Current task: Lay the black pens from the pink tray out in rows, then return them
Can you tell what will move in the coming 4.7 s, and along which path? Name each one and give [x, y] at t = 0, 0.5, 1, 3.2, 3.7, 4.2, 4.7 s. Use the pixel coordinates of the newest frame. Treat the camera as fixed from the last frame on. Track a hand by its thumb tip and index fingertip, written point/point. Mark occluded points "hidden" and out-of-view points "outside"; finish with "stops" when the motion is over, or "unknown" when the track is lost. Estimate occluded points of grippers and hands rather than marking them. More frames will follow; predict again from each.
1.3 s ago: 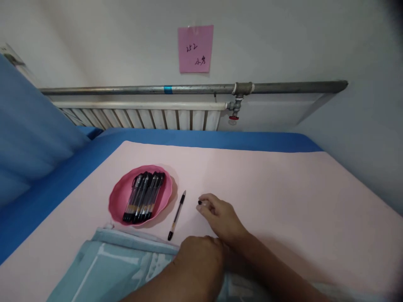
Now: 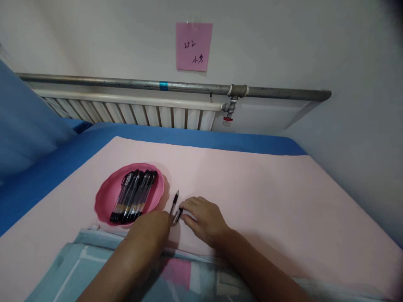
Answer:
black pen: [173, 207] [171, 208] [168, 208] [166, 218] stops
black pen: hidden hidden hidden [187, 203] [201, 209] [201, 208] [185, 215]
clear and black pen cap: hidden hidden hidden [193, 190] [202, 195] [203, 194] [217, 184]
left hand: [161, 229]/[166, 226] [164, 221]/[163, 227] [162, 219]/[162, 224] [195, 200]/[193, 202] unknown
right hand: [184, 216]/[178, 210] [178, 216]/[174, 209] [175, 216]/[171, 210] unknown

